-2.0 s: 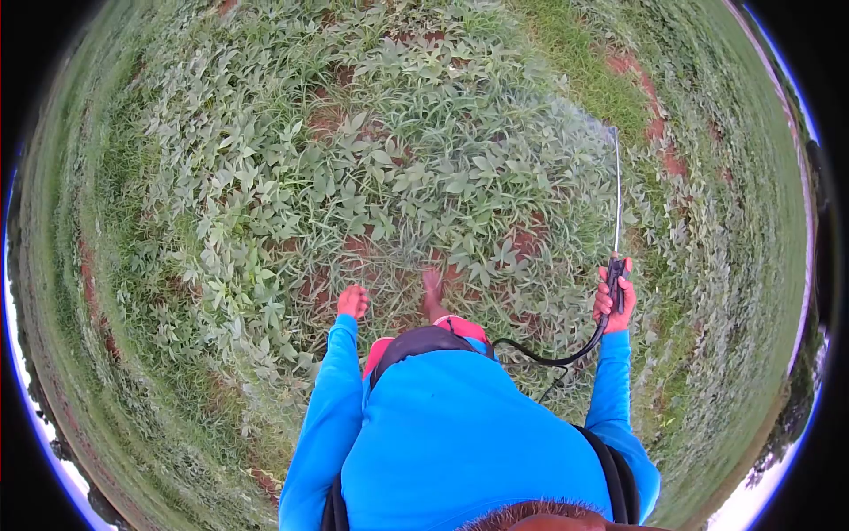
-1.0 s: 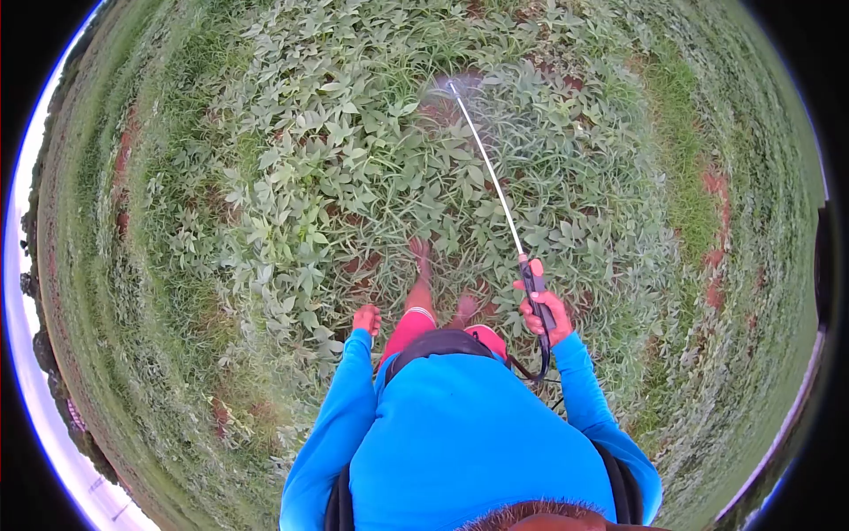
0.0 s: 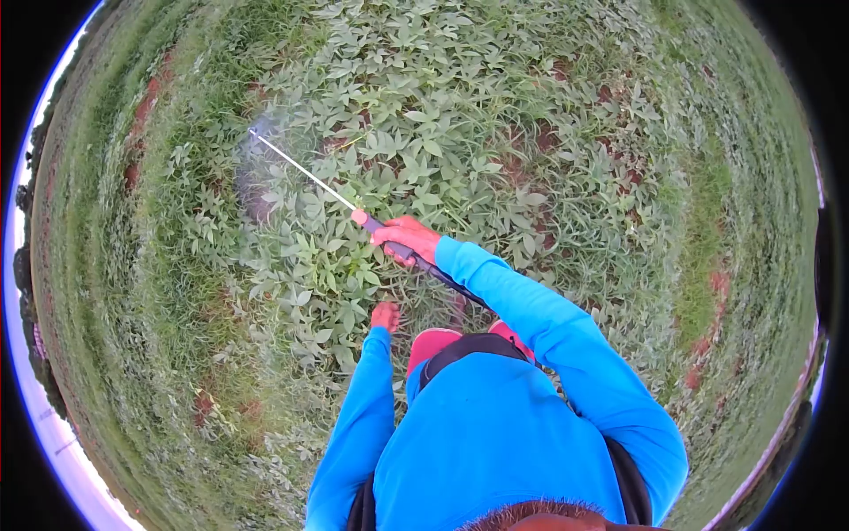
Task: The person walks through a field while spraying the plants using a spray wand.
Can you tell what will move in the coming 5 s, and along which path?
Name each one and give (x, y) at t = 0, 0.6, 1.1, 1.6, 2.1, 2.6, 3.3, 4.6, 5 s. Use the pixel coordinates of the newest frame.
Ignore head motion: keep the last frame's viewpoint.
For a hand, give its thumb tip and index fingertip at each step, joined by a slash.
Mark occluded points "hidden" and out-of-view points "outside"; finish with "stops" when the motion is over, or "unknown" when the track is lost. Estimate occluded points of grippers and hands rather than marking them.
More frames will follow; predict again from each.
metal spray wand with black handle: (338, 198) (561, 216) (676, 223) (729, 231) (718, 169) (610, 91) outside (654, 37) (705, 67)
left hand: (388, 300)/(396, 307) (424, 286)/(426, 294) (472, 224)/(472, 234) (505, 166)/(502, 177) (473, 183)/(468, 189) (477, 142)/(480, 151) (447, 100)/(451, 108) (519, 49)/(518, 56) (531, 18)/(530, 27)
right hand: (377, 238)/(381, 244) (585, 283)/(569, 275) (672, 268)/(658, 259) (723, 244)/(715, 231) (716, 200)/(704, 187) (643, 136)/(624, 136) (463, 3)/(457, 15) (664, 55)/(652, 56) (701, 74)/(693, 73)

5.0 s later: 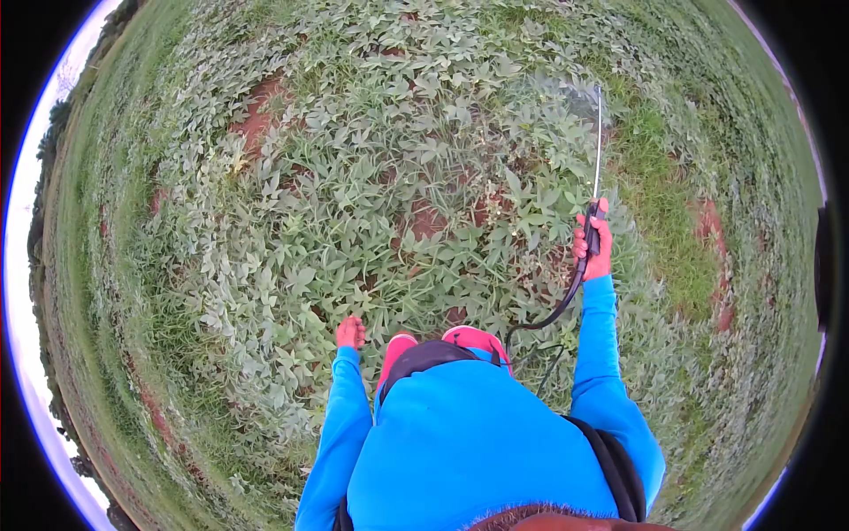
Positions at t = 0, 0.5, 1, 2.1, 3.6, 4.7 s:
metal spray wand with black handle: (597, 179) (549, 124) (350, 134) (174, 208) outside (239, 58)
left hand: (351, 315)/(359, 321) (339, 347)/(348, 349) (306, 277)/(315, 280) (272, 278)/(281, 279) (271, 138)/(277, 144) (250, 135)/(256, 138)
right hand: (596, 220)/(581, 217) (561, 164)/(544, 164) (383, 167)/(373, 178) (194, 209)/(202, 216) outside (251, 58)/(253, 66)

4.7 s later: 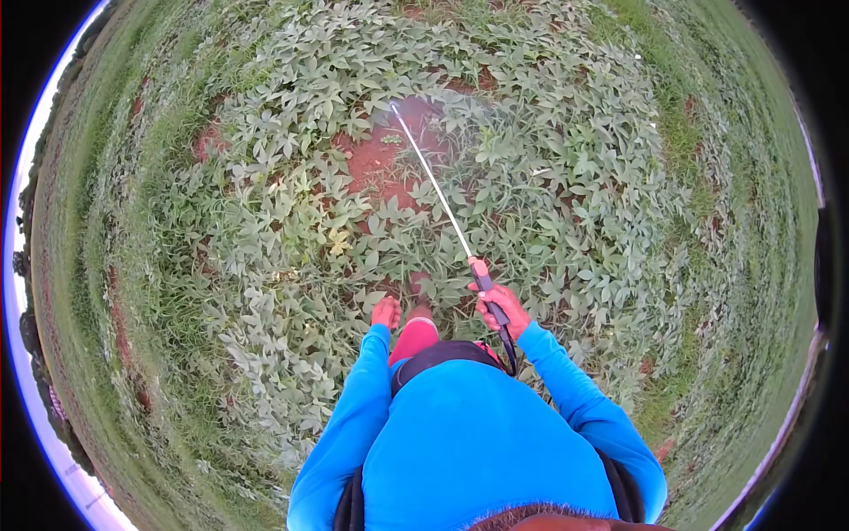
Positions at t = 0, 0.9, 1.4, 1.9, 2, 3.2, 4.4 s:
metal spray wand with black handle: (455, 226) (264, 139) (452, 91) (619, 93) (648, 96) (485, 13) outside
left hand: (390, 295)/(397, 303) (330, 258)/(338, 265) (345, 238)/(350, 245) (395, 147)/(399, 157) (402, 124)/(406, 134) (389, 101)/(393, 109) (358, 52)/(362, 58)
right hand: (485, 295)/(473, 289) (296, 166)/(304, 173) (483, 131)/(471, 138) (623, 121)/(609, 120) (645, 117)/(632, 114) (521, 32)/(509, 42) outside

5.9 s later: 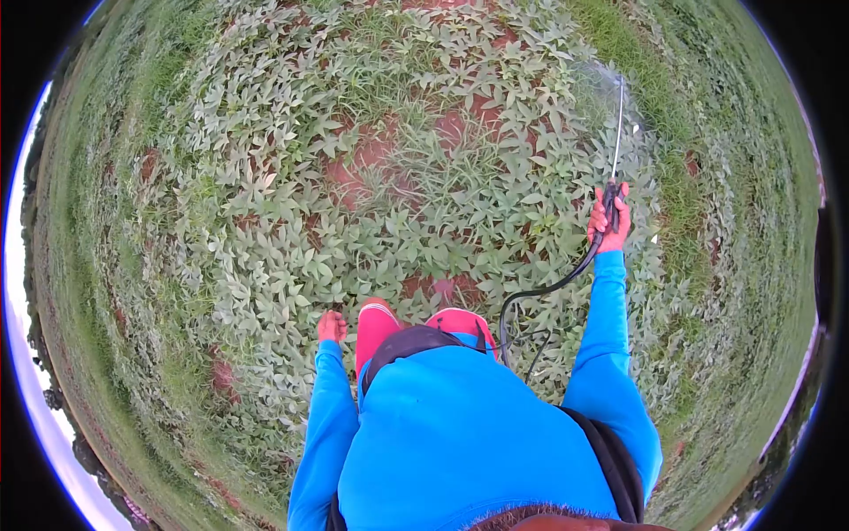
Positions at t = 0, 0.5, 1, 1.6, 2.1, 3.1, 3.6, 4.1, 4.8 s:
metal spray wand with black handle: (616, 162) (436, 180) (230, 219) (188, 152) (308, 83) outside outside (266, 28) (191, 33)
left hand: (330, 309)/(339, 314) (330, 305)/(339, 310) (300, 246)/(308, 250) (275, 241)/(284, 245) (289, 203)/(297, 209) (298, 83)/(305, 92) (287, 101)/(294, 108) (279, 89)/(287, 97) (240, 86)/(247, 91)
right hand: (620, 200)/(604, 189) (470, 235)/(456, 236) (271, 230)/(279, 232) (206, 159)/(217, 167) (333, 99)/(336, 111) outside (426, 2)/(416, 10) (292, 26)/(294, 37) (207, 27)/(212, 36)

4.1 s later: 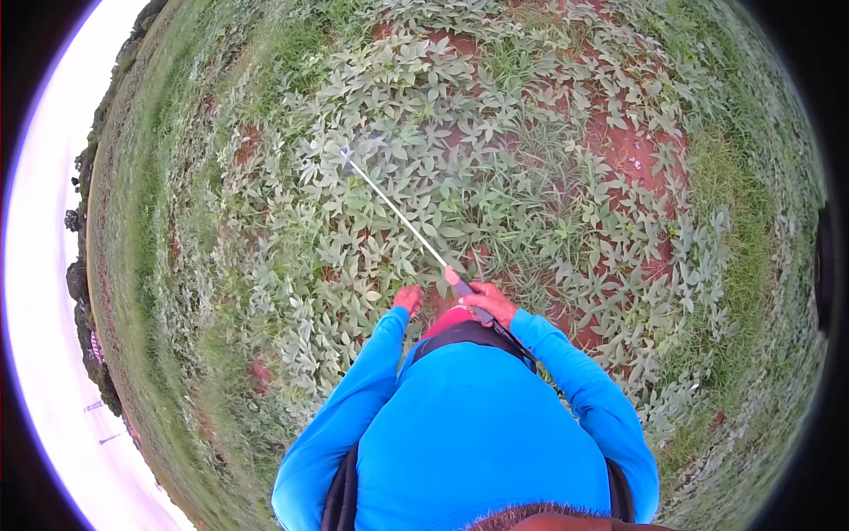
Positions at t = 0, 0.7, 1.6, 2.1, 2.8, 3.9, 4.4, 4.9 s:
metal spray wand with black handle: (428, 247) (315, 134) (567, 111) (692, 105) (678, 53) outside outside outside
left hand: (418, 284)/(423, 294) (372, 228)/(380, 237) (414, 185)/(419, 196) (441, 124)/(445, 134) (422, 78)/(426, 90) (408, 44)/(416, 51) (404, 57)/(412, 62) (413, 56)/(418, 62)
right hand: (462, 302)/(459, 296) (341, 157)/(348, 167) (590, 162)/(575, 164) (690, 135)/(675, 127) (675, 75)/(664, 73) outside outside outside

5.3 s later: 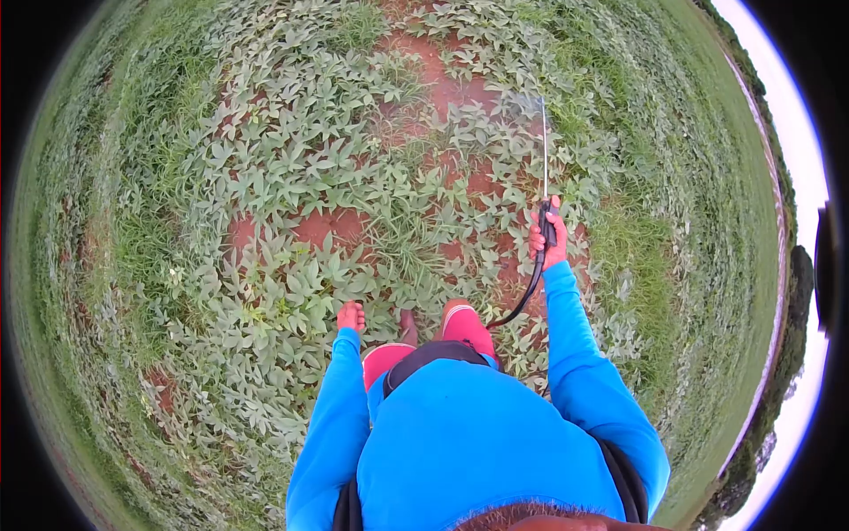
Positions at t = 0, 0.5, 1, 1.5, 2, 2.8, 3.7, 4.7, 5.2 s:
metal spray wand with black handle: (545, 181) (625, 159) (576, 86) (410, 67) (258, 50) outside outside outside outside
left hand: (350, 299)/(360, 306) (343, 285)/(352, 293) (357, 180)/(366, 189) (341, 213)/(353, 220) (311, 133)/(322, 137) (309, 101)/(317, 109) (358, 5)/(362, 13) (341, 6)/(347, 12) outside
right hand: (551, 215)/(535, 215) (621, 178)/(607, 175) (579, 113)/(566, 112) (451, 95)/(437, 105) (311, 45)/(310, 58) outside outside outside outside

